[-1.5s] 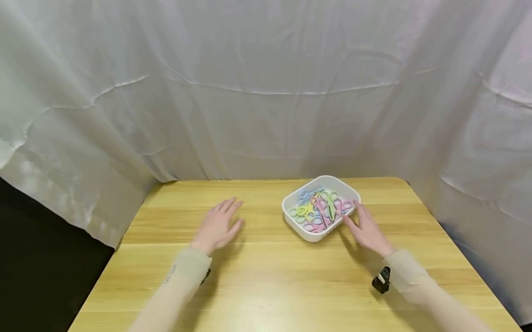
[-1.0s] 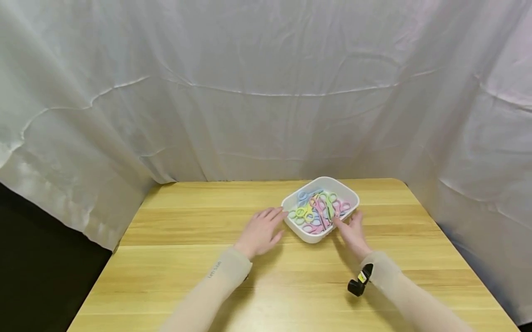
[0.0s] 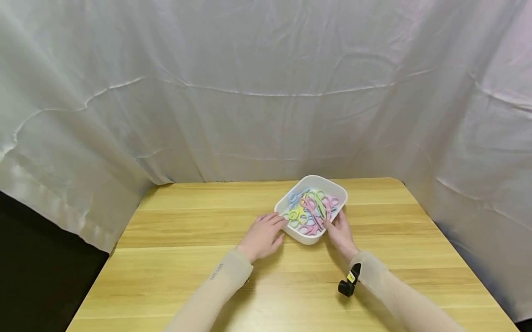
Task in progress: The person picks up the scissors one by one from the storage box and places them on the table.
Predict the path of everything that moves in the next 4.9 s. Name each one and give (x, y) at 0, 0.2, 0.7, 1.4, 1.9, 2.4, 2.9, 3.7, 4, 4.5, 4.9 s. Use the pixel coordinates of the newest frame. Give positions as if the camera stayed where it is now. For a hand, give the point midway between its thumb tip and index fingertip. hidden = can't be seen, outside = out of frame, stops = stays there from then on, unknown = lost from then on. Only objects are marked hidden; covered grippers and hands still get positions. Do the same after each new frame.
white plastic storage box: (311, 209) (306, 210) (291, 213) (274, 222) (265, 228) (265, 228) (263, 228) (259, 230) stops
left hand: (288, 228) (284, 230) (274, 234) (261, 226) (250, 216) (243, 213) (239, 215) stops
right hand: (332, 211) (327, 211) (315, 213) (299, 218) (290, 223) (290, 223) (288, 224) (284, 225) (284, 225) (281, 223) (274, 226)

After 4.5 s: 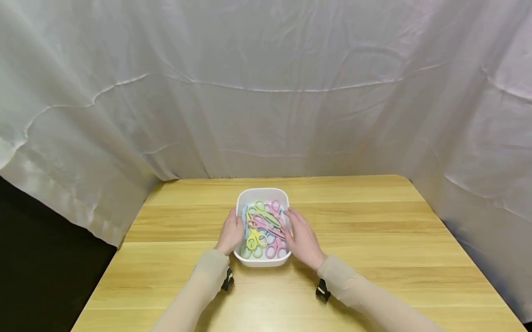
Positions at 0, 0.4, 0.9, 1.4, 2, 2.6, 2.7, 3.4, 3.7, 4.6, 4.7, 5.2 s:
right hand: (285, 220) (278, 223) (268, 228) (264, 233) (265, 236) (267, 241) (266, 240) (261, 225) (262, 231) stops

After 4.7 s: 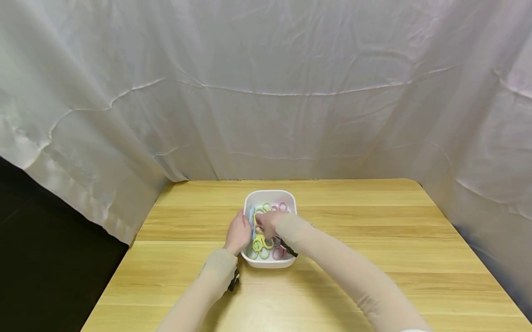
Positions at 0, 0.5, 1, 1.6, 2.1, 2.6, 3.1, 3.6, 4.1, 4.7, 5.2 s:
pink scissors: hidden hidden (279, 232) (285, 234) (288, 233) (290, 228) (291, 222) (289, 217) (298, 213) (316, 210) (322, 208)
right hand: (267, 232) (267, 231) (271, 227) (279, 224) (284, 227) (284, 214) (290, 212) (295, 209) (306, 208) (321, 207) (328, 206)

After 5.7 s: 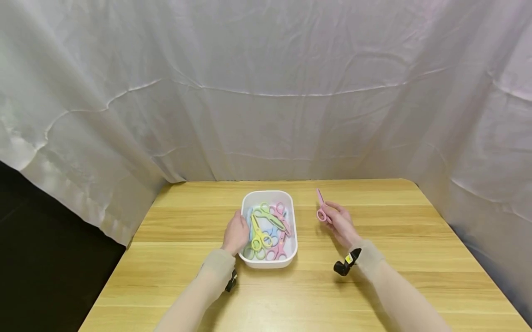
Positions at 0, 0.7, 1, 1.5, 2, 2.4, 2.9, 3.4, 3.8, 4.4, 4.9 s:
pink scissors: (322, 208) (318, 212) (319, 214) stops
right hand: (323, 205) (319, 211) (318, 213) (316, 215) (316, 217) (317, 219) (321, 221) (321, 223) (321, 222) (321, 223) (322, 214)

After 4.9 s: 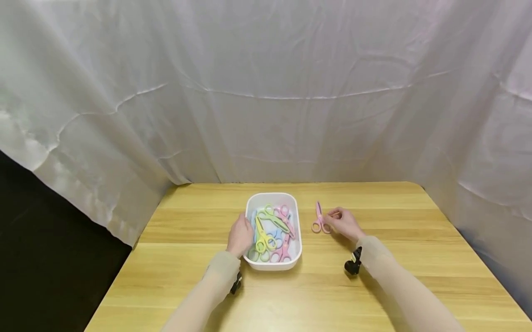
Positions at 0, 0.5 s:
right hand: (327, 217) (310, 201)

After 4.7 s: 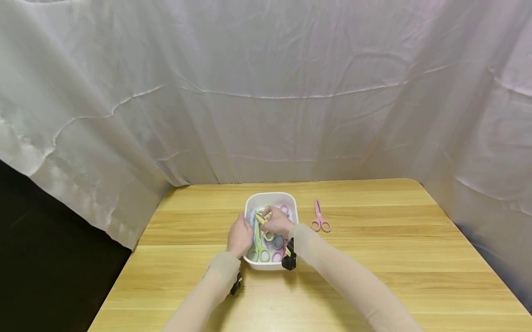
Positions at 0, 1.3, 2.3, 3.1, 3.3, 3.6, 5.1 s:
yellow scissors: (265, 224) (274, 212) (292, 203) (316, 205) (323, 206) (328, 208) (343, 215)
right hand: (264, 225) (271, 209) (291, 198) (315, 202) (321, 204) (328, 206) (343, 213)

